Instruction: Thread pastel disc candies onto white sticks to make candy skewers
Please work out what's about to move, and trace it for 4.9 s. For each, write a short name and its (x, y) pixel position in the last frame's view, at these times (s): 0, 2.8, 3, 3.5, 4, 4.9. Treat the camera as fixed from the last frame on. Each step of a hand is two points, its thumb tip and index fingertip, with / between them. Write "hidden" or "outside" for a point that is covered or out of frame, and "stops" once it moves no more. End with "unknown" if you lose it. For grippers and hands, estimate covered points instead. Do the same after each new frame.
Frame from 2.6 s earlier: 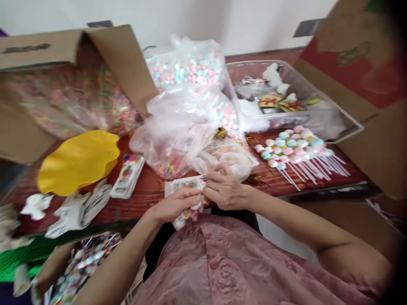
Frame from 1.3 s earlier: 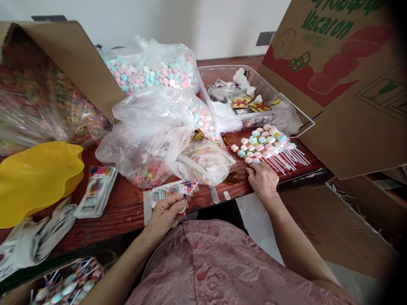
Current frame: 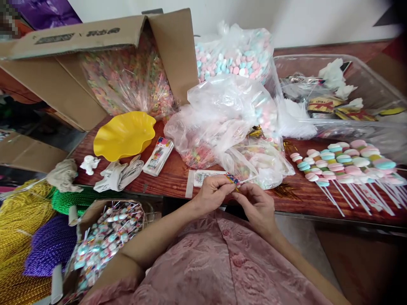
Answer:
pastel candy skewer: (309, 170) (309, 170) (309, 170) (314, 170) (290, 177) (247, 189)
left hand: (235, 185)/(233, 195) (171, 201)/(175, 192) (208, 191)/(214, 186) (214, 181)/(218, 183) (214, 181)/(217, 183) (212, 180)/(213, 182)
right hand: (235, 193)/(239, 194) (276, 182)/(268, 179) (325, 183)/(322, 183) (338, 185)/(337, 187) unknown

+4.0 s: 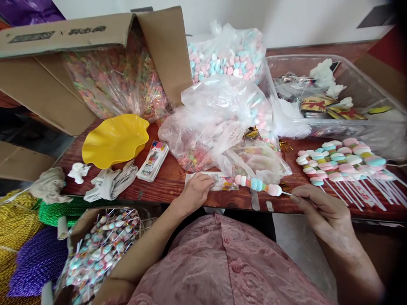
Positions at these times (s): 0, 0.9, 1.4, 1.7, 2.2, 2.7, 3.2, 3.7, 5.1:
pastel candy skewer: (288, 178) (246, 192) (245, 191) (235, 193) (230, 188) (223, 186) (219, 187) (226, 192) (242, 202)
clear printed candy wrapper: (215, 181) (212, 181) (213, 182) (215, 183) (217, 184) (217, 184) (219, 185) (224, 190) (240, 207)
left hand: (212, 185)/(216, 187) (210, 184)/(211, 186) (209, 186)/(212, 189) (211, 188)/(213, 190) (209, 185)/(212, 188) (209, 186)/(212, 187) (217, 189)/(217, 187) (242, 203)/(241, 192) (241, 184)/(241, 192)

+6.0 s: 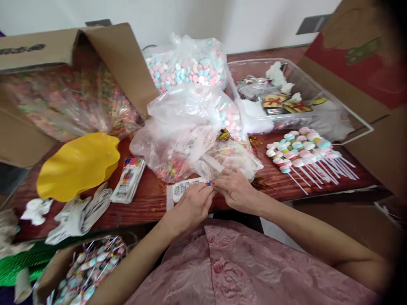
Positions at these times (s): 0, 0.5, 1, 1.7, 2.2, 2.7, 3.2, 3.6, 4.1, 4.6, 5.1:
pastel candy skewer: (202, 197) hidden hidden (209, 203) (208, 203) (205, 203) (205, 203) (202, 201) (203, 201) (193, 196) (197, 196)
gold twist tie: hidden hidden hidden hidden (274, 179) (267, 185) (266, 182) (268, 179) (268, 176) (266, 179) hidden
left hand: (211, 195)/(213, 200) (216, 197)/(215, 204) (220, 216)/(217, 224) (214, 202)/(214, 211) (216, 199)/(214, 211) (212, 200)/(211, 212) (211, 201)/(213, 210) (208, 200)/(209, 209) (210, 199)/(211, 205) (203, 181)/(204, 183) (215, 189)/(216, 198)
right hand: (217, 188)/(217, 193) (222, 197)/(215, 190) (226, 211)/(227, 217) (282, 184)/(279, 187) (281, 180)/(276, 181) (277, 185)/(273, 187) (272, 181)/(269, 183) (274, 180)/(272, 181) (276, 178)/(268, 176) (270, 176)/(269, 181) (223, 190)/(214, 188)

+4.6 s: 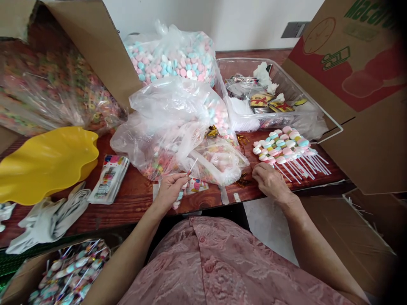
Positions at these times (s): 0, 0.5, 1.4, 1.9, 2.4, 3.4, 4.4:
pastel candy skewer: (180, 194) (184, 194) (194, 193) (177, 229) (180, 225) (182, 230) (191, 181)
clear printed candy wrapper: (179, 197) (184, 195) (195, 193) (175, 229) (178, 225) (179, 231) (190, 182)
gold twist tie: (252, 175) hidden hidden (198, 222) (202, 212) (203, 223) (196, 173)
left hand: (190, 179)/(192, 180) (202, 187)/(203, 196) (202, 198)/(199, 210) (202, 232)/(200, 232) (200, 227)/(200, 225) (202, 233)/(206, 230) (202, 219)/(202, 217)
right hand: (256, 173)/(254, 178) (210, 188)/(200, 186) (201, 202)/(206, 199) (210, 229)/(198, 231) (218, 204)/(210, 209) (213, 225)/(198, 228) (199, 171)/(203, 178)

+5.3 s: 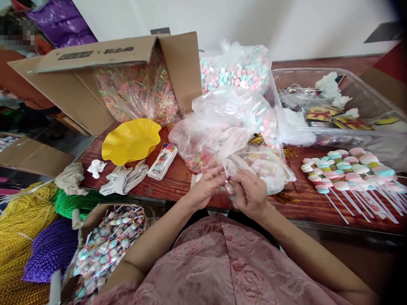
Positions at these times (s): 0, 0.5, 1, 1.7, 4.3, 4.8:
pastel candy skewer: (230, 188) (222, 185) hidden hidden hidden hidden
pastel candy skewer: (314, 178) (314, 178) (314, 178) (314, 178) hidden (250, 180)
clear printed candy wrapper: (231, 191) (222, 185) hidden hidden hidden hidden
left hand: (229, 177)/(232, 175) (225, 188)/(230, 184) (162, 210)/(165, 207) (213, 188)/(224, 183) (212, 178)/(210, 184) (211, 179)/(207, 182)
right hand: (235, 181)/(232, 186) (228, 184)/(233, 189) (241, 207)/(240, 213) (336, 196)/(335, 197) unknown

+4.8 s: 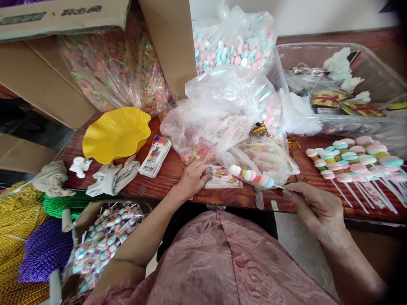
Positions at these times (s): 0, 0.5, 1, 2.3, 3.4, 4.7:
pastel candy skewer: (252, 176) (241, 180) (230, 181) (228, 180) (221, 203) (234, 200)
clear printed candy wrapper: (218, 177) (216, 177) (218, 177) (226, 181) (220, 206) hidden
left hand: (209, 174)/(205, 178) (211, 175)/(207, 181) (213, 177)/(214, 181) (237, 178)/(230, 177) (238, 188)/(231, 196) (243, 202)/(241, 210)
right hand: (287, 194)/(283, 191) (281, 194)/(272, 192) (272, 196)/(261, 195) (247, 179)/(230, 164) (242, 189)/(233, 185) (286, 194)/(279, 193)

